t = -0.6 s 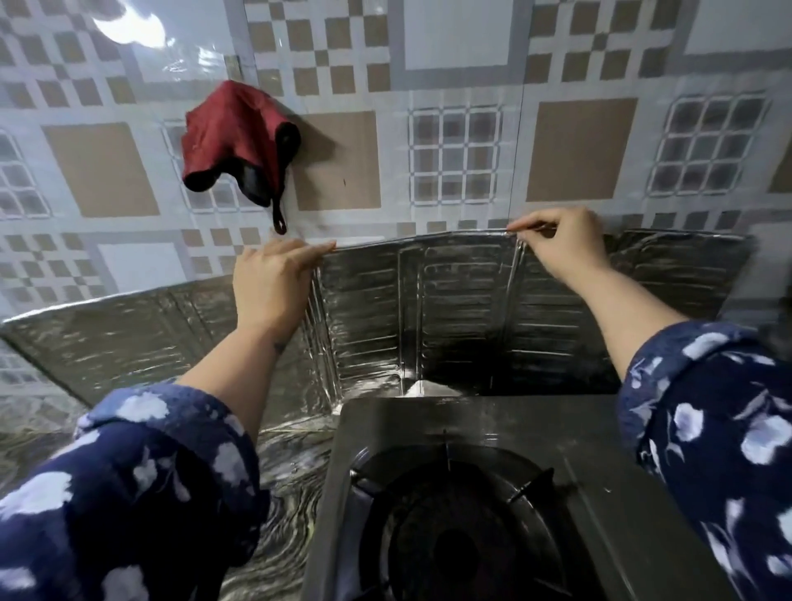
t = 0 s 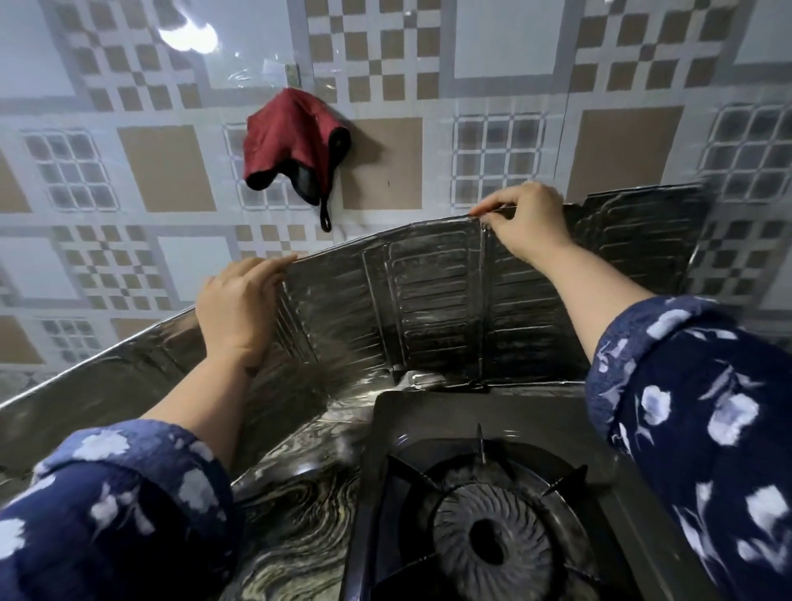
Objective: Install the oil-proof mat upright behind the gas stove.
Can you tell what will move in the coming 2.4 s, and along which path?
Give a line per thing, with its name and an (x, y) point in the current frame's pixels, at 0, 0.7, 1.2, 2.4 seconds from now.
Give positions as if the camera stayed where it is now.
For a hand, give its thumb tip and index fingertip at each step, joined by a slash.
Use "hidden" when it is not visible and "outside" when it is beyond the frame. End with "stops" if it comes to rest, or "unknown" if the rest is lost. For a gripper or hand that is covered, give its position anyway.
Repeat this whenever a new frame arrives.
silver foil oil-proof mat: (394, 306) (424, 335) (453, 336) (421, 335)
left hand: (276, 271)/(288, 256) (340, 293)/(351, 279) (366, 290)/(387, 269) (385, 299)/(382, 289)
right hand: (480, 210)/(469, 204) (518, 271)/(508, 265) (519, 274)/(505, 268) (471, 282)/(439, 267)

